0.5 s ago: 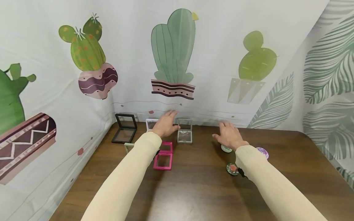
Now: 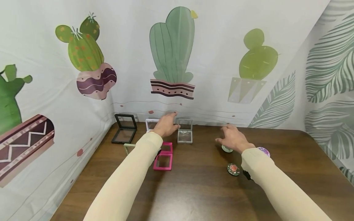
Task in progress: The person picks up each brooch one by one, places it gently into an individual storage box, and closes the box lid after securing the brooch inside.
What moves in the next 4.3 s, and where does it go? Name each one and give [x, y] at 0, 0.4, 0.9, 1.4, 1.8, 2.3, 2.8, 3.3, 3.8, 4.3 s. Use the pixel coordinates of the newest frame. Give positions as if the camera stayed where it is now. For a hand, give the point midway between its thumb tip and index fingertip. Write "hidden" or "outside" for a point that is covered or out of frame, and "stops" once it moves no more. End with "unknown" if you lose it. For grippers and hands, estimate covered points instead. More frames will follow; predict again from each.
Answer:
pale green round brooch: [227, 147] [227, 147] [227, 147] [227, 147] [227, 146] [227, 146] [227, 146] [227, 145] [220, 142] [216, 140]
left hand: [175, 119] [174, 119] [175, 119] [176, 120] [175, 120] [176, 124] [176, 131] [176, 133] stops
right hand: [215, 134] [216, 138] [219, 140] [221, 144] [221, 145] [222, 146] [224, 148] [223, 146] [217, 144] [213, 141]

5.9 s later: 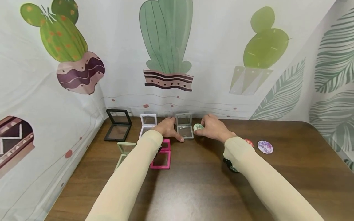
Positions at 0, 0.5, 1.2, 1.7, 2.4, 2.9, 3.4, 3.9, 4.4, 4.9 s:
pale green round brooch: [199, 128] [194, 125] [189, 125] [186, 127] [185, 129] stops
right hand: [195, 129] [191, 127] [186, 127] [183, 129] [182, 131] [182, 132] [181, 132] [181, 131] [187, 111] [186, 115]

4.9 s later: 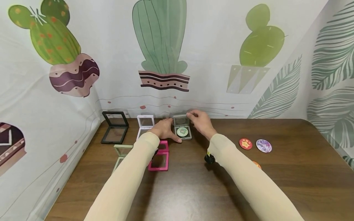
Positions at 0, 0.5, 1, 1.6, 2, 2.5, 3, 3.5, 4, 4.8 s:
right hand: [183, 115] [184, 120] [185, 124] [185, 126] [184, 128] [184, 130] stops

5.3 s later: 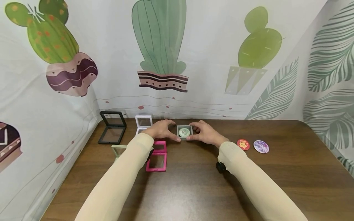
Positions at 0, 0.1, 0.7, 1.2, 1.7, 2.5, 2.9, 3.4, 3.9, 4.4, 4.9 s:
grey storage box: [185, 133] [185, 133] [191, 132] [196, 131] [204, 131] [209, 130] [210, 130] [214, 129] [217, 128] [221, 128] [224, 127]
pale green round brooch: [184, 133] [185, 133] [191, 132] [196, 131] [203, 131] [209, 130] [210, 130] [213, 129] [217, 128] [221, 128] [223, 127]
pink storage box: [157, 156] [157, 156] [157, 156] [157, 156] [157, 156] [157, 156] [157, 156] [157, 155] [161, 154] [164, 153] [168, 153]
left hand: [174, 130] [174, 130] [175, 124] [163, 128] [153, 133] [149, 137] [149, 138] [149, 143] [152, 142] [155, 142] [159, 141]
right hand: [184, 131] [185, 131] [192, 131] [197, 130] [204, 130] [209, 129] [210, 128] [214, 128] [217, 127] [221, 127] [223, 126]

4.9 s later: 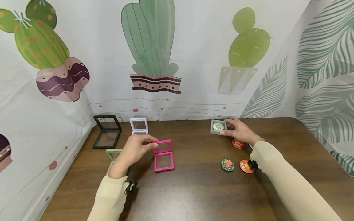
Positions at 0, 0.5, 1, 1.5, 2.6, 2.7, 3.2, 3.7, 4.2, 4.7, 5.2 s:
grey storage box: [218, 127] [223, 127] [223, 126] [226, 126] [235, 125] [236, 125] [242, 125] stops
pale green round brooch: [218, 127] [222, 127] [223, 126] [225, 126] [235, 125] [235, 125] [242, 125] stops
pink storage box: [164, 155] [166, 154] [166, 155] [167, 155] [174, 156] [174, 156] [176, 155] stops
left hand: [154, 143] [157, 142] [155, 148] [156, 149] [163, 150] stops
right hand: [218, 126] [222, 126] [223, 126] [225, 125] [235, 126] [236, 126] [242, 125] [247, 120] [232, 131] [233, 141] [233, 144]

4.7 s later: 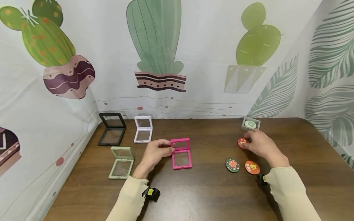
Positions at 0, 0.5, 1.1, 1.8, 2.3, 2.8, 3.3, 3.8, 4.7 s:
red star brooch: [243, 143] [243, 143] [243, 143] [232, 142] [221, 143] [211, 145] [202, 148] [192, 153] [183, 156]
right hand: [238, 142] [239, 144] [239, 144] [228, 142] [218, 143] [208, 145] [199, 149] [188, 153] [179, 156]

